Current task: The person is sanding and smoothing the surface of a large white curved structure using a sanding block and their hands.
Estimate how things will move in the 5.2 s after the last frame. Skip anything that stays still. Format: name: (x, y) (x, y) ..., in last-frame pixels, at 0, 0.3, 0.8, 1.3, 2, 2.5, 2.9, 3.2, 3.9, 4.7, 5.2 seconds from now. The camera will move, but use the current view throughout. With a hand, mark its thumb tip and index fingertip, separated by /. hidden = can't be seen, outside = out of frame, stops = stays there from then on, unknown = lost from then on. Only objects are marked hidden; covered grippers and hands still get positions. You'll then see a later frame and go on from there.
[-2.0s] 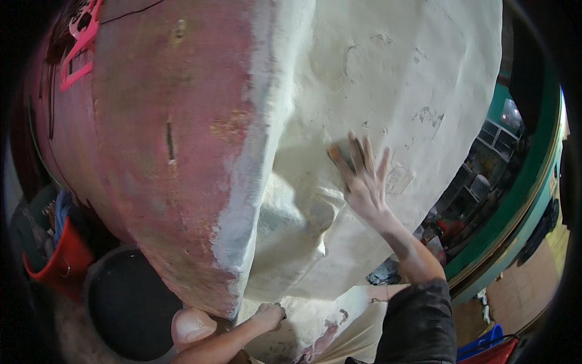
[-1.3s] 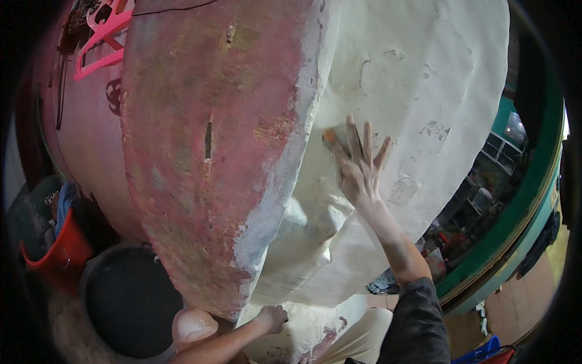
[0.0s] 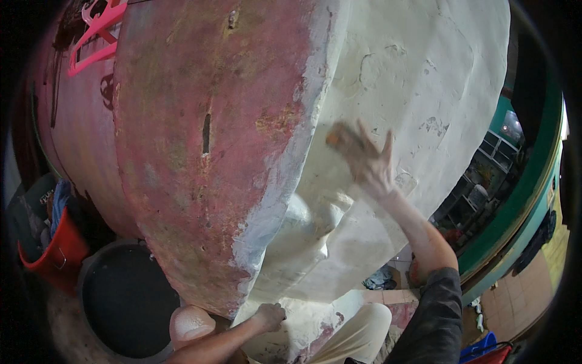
reddish-brown sandpaper pad: (341, 139) (329, 162) (327, 171) (331, 172) (329, 112) (349, 149) (348, 168) (335, 142) (324, 145) (315, 118) (336, 149)
right hand: (354, 152)/(332, 134) (343, 170)/(325, 151) (341, 178)/(321, 163) (345, 172)/(325, 158) (344, 138)/(329, 111) (358, 166)/(347, 142) (350, 183)/(341, 158) (345, 163)/(334, 135) (324, 170)/(320, 143) (316, 146)/(312, 114) (338, 167)/(338, 135)

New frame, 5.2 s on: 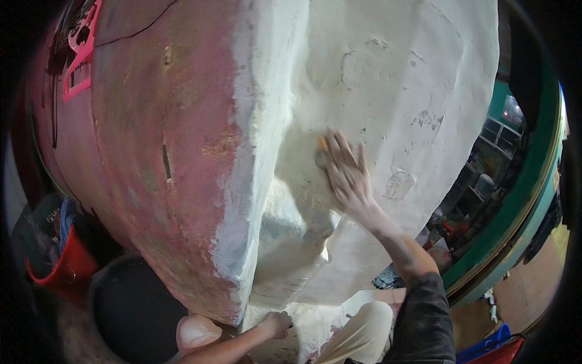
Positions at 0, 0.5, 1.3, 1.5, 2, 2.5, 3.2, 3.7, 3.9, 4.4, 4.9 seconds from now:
reddish-brown sandpaper pad: (326, 153) (352, 185) (348, 169) (300, 98) (342, 179) (339, 194) (360, 193) (331, 184) (351, 171) (343, 181) (353, 123)
right hand: (330, 171)/(327, 138) (348, 194)/(343, 171) (350, 181)/(341, 156) (306, 127)/(300, 96) (346, 194)/(331, 170) (336, 203)/(326, 184) (357, 206)/(354, 182) (332, 197)/(323, 173) (354, 187)/(345, 161) (339, 194)/(340, 167) (349, 143)/(355, 113)

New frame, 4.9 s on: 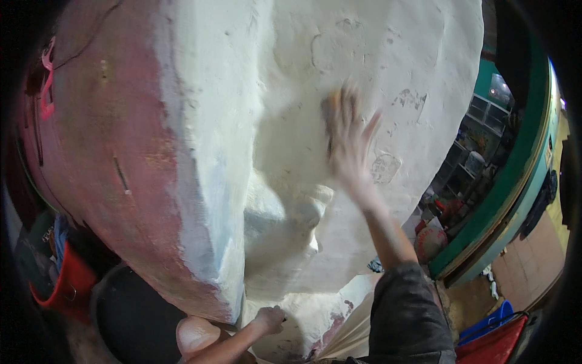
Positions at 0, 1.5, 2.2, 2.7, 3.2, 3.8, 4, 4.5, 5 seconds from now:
reddish-brown sandpaper pad: (335, 107) (300, 154) (322, 114) (308, 167) (314, 161) (374, 86) (369, 143) (321, 266) (315, 274)
folded dusty maroon sandpaper piece: (283, 318) (281, 316) (280, 316) (280, 316) (278, 315) (276, 316) (282, 305) (280, 298) (295, 291)
left hand: (278, 329)/(279, 321) (278, 326)/(276, 317) (276, 324)/(274, 315) (278, 324)/(277, 316) (276, 325)/(275, 319) (274, 327)/(273, 319) (280, 317)/(279, 308) (286, 302)/(281, 297) (300, 297)/(295, 288)
right hand: (332, 127)/(336, 96) (311, 164)/(299, 135) (327, 134)/(309, 116) (325, 178)/(298, 170) (333, 149)/(321, 125) (378, 103)/(370, 79) (366, 155)/(362, 135) (323, 278)/(324, 261) (318, 284)/(315, 266)

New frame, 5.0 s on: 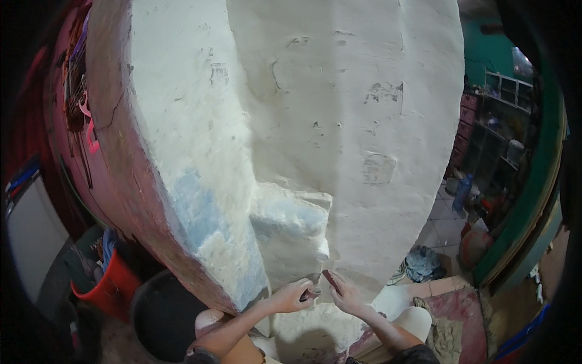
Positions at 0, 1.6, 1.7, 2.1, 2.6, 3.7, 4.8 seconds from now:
reddish-brown sandpaper pad: (330, 278) (317, 96) (315, 74) (318, 128) (330, 21) outside outside
folded dusty maroon sandpaper piece: (308, 295) (311, 316) (310, 317) (313, 316) hidden hidden hidden
left hand: (312, 300)/(309, 292) (305, 325)/(309, 318) stops
right hand: (333, 289)/(330, 271) (320, 111)/(314, 78) (315, 92)/(312, 58) (313, 129)/(315, 95) (317, 42)/(324, 11) (330, 12)/outside (318, 7)/outside

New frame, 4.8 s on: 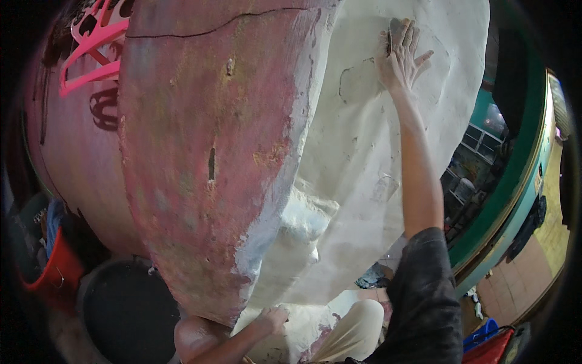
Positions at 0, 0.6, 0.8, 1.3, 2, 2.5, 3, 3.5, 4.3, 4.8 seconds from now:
reddish-brown sandpaper pad: (397, 35) (389, 50) (325, 121) (329, 106) (347, 116) (337, 123) (347, 103) (362, 79) (343, 90) (327, 98)
right hand: (383, 37)/(403, 22) (372, 53)/(394, 36) (321, 125)/(327, 94) (330, 112)/(340, 83) (343, 125)/(344, 97) (340, 130)/(341, 103) (350, 114)/(351, 88) (355, 99)/(363, 74) (351, 110)/(349, 84) (333, 112)/(331, 83)

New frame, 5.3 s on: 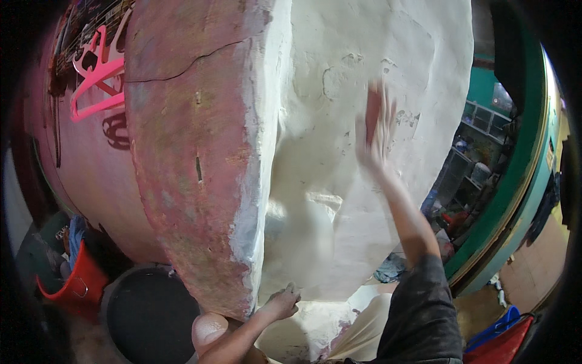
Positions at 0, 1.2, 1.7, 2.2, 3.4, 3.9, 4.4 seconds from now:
reddish-brown sandpaper pad: (373, 111) (310, 296) (308, 297) (305, 299) (433, 175) (429, 162) (402, 165)
folded dusty maroon sandpaper piece: (292, 289) (295, 306) stops
left hand: (295, 306)/(295, 300) (298, 295)/(297, 294) (293, 294)/(292, 293) stops
right hand: (359, 121)/(370, 91) (315, 289)/(304, 292) (311, 290)/(300, 293) (308, 291)/(297, 296) (425, 178)/(432, 164) (413, 177)/(417, 163) (410, 177)/(413, 165)

